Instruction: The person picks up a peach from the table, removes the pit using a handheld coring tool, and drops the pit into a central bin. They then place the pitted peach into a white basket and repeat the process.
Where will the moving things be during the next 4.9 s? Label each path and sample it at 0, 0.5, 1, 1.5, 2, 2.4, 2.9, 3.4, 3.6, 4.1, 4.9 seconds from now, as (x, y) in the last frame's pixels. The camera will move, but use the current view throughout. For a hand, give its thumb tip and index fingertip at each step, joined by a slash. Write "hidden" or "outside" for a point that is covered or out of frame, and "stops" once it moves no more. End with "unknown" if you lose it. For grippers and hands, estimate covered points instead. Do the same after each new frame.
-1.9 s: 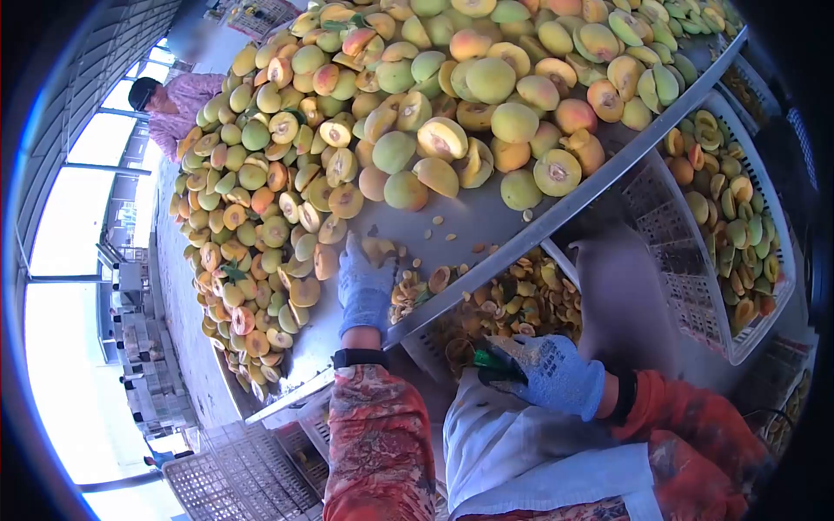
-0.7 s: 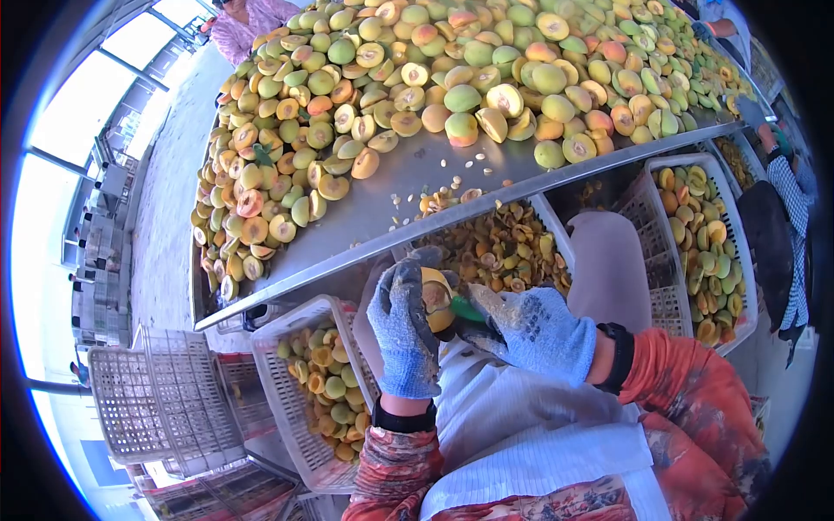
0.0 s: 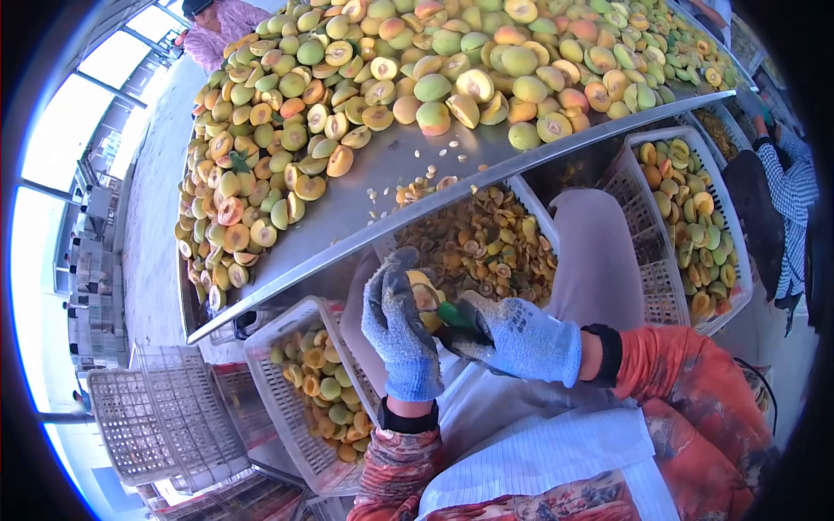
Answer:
green-handled coring tool: (451, 314) (439, 301) (463, 280) (480, 257) (488, 252) (511, 212) (485, 23) (441, 45) (401, 81) (497, 93) (413, 256)
yellow peach half: (424, 300) (414, 292) (419, 263) (355, 267) (276, 379) hidden hidden hidden hidden hidden hidden
orange peach half: (340, 160) (340, 160) (340, 160) (340, 160) (340, 160) (340, 160) (340, 160) (340, 160) (340, 160) (350, 186) (377, 255)
left hand: (402, 283)/(404, 258) (392, 273)/(396, 255) (388, 235)/(419, 230) (367, 260)/(364, 244) (286, 381)/(275, 370) (267, 322)/(252, 308) (221, 227)/(206, 239) (268, 202)/(259, 192) (297, 193)/(287, 183) (370, 202)/(348, 177) (331, 239)/(357, 219)
right hand: (460, 339)/(462, 311) (439, 324)/(443, 326) (481, 308)/(447, 307) (477, 282)/(482, 260) (496, 276)/(488, 254) (511, 240)/(507, 208) (485, 36)/(490, 26) (436, 57)/(444, 59) (402, 93)/(412, 91) (490, 117)/(488, 105) (432, 280)/(427, 232)

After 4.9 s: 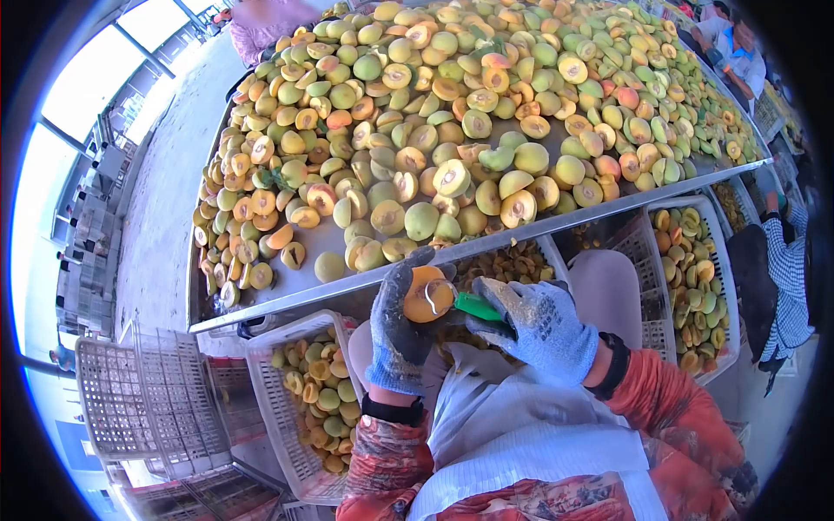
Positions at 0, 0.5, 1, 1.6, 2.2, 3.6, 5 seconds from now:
green-handled coring tool: (472, 305) (478, 338) (464, 364) (478, 386) (487, 359) (507, 366) (494, 315)
orange peach half: (427, 294) (440, 330) (438, 325) (443, 329) (446, 333) (485, 330) (455, 304)
left hand: (397, 277)/(418, 259) (428, 327)/(427, 294) (419, 330)/(410, 307) (439, 349)/(424, 319) (461, 337)/(443, 313) (477, 316)/(474, 297) (431, 283)/(445, 276)
right hand: (484, 328)/(488, 286) (489, 366)/(493, 316) (458, 400)/(461, 372) (467, 411)/(463, 384) (488, 386)/(484, 356) (511, 400)/(505, 398) (495, 343)/(504, 307)

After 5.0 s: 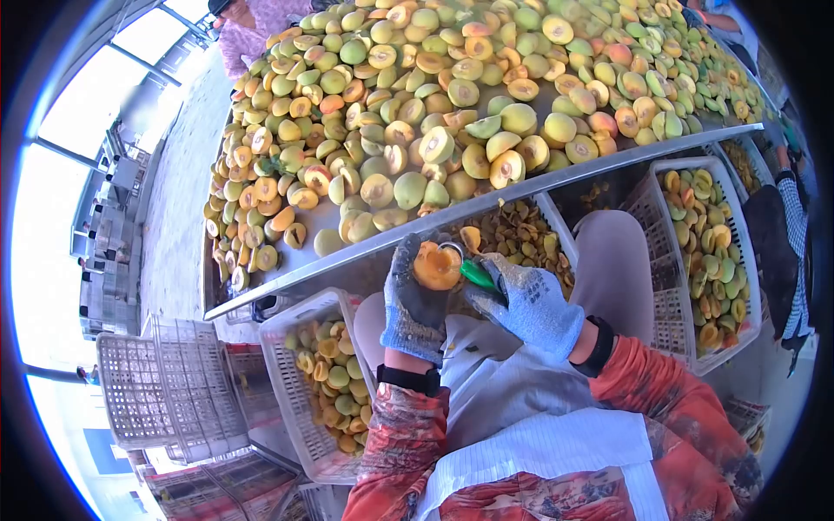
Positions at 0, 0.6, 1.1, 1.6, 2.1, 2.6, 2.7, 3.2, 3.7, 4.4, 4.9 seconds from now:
green-handled coring tool: (474, 274) (459, 312) (515, 261) (509, 257) (460, 275) (455, 316) (456, 328) (461, 306) (457, 325) (463, 308) (481, 289)
yellow-green peach half: (361, 228) (361, 228) (361, 228) (354, 214) (361, 257) (422, 311) (426, 317) (429, 299) (437, 292) (444, 275) (460, 262)
left hand: (406, 243)/(423, 237) (412, 252)/(431, 240) (323, 324)/(316, 313) (352, 223)/(353, 200) (335, 245)/(359, 230) (402, 295)/(417, 272) (414, 303)/(424, 278) (407, 281)/(418, 267) (419, 271)/(417, 255) (421, 252)/(433, 246) (440, 227)/(445, 223)
right hand: (476, 304)/(484, 265) (471, 337)/(471, 300) (517, 282)/(522, 247) (509, 283)/(513, 247) (469, 299)/(473, 264) (461, 345)/(476, 313) (458, 353)/(475, 328) (474, 332)/(462, 305) (464, 365)/(460, 339) (466, 338)/(466, 294) (483, 325)/(476, 297)

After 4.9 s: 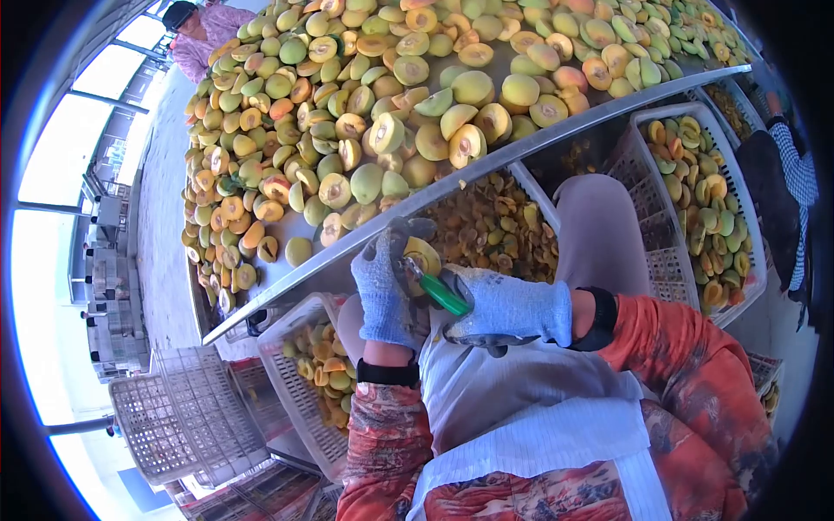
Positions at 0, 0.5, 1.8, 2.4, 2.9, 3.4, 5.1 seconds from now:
green-handled coring tool: (442, 293) (445, 291) (414, 293) (458, 257) (435, 314) (356, 278) (446, 334)
yellow-green peach half: (420, 262) (426, 253) (390, 278) (341, 295) hidden hidden hidden
green-skinned peach half: (298, 251) (298, 251) (298, 251) (298, 251) (298, 251) (298, 251) (265, 298)
left hand: (391, 228)/(399, 221) (398, 221)/(405, 212) (353, 256)/(372, 239) (306, 288)/(325, 269) (316, 366)/(303, 351) (293, 384)/(292, 379) (222, 309)/(256, 266)
right hand: (447, 334)/(439, 301) (444, 335)/(438, 313) (451, 308)/(431, 274) (454, 285)/(455, 257) (437, 332)/(434, 310) (356, 310)/(351, 282) (447, 348)/(452, 327)

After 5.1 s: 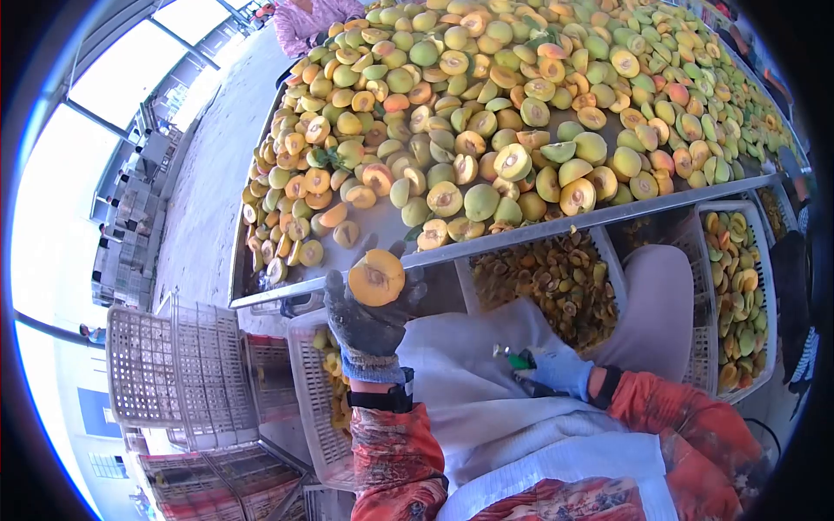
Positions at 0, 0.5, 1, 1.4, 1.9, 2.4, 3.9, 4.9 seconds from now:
green-handled coring tool: (517, 361) (505, 347) (537, 342) (539, 351) (551, 356) (551, 337) (587, 323) (525, 331)
green-skinned peach half: (375, 277) (474, 350) (522, 348) (526, 350) (538, 355) (544, 319) (586, 286) (520, 311)
left hand: (328, 273)/(372, 242) (456, 331)/(464, 301) (509, 309)/(521, 305) (517, 313)/(526, 306) (525, 324)/(530, 312) (530, 295)/(529, 283) (571, 267)/(564, 253) (480, 284)/(513, 263)
right hand: (517, 374)/(523, 356) (519, 370)/(518, 331) (550, 366)/(551, 324) (548, 373)/(551, 347) (550, 378)/(553, 350) (554, 354)/(559, 327) (603, 347)/(568, 346) (538, 353)/(538, 323)

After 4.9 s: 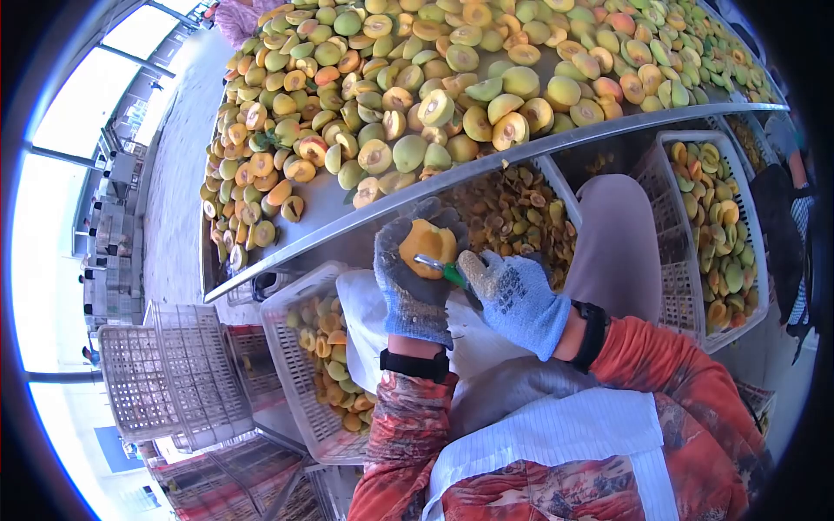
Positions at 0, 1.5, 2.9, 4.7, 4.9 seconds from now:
green-handled coring tool: (452, 274) (469, 234) (455, 308) (498, 241) (475, 268)
pale yellow peach half: (375, 156) (373, 210) (426, 282) (458, 259) (439, 248)
left hand: (390, 228)/(424, 202) (360, 194)/(367, 174) (396, 252)/(407, 239) (472, 257)/(456, 223) (426, 228)/(441, 209)
right hand: (472, 296)/(464, 263) (475, 263)/(477, 221) (464, 339)/(462, 293) (492, 271)/(497, 233) (484, 292)/(490, 257)

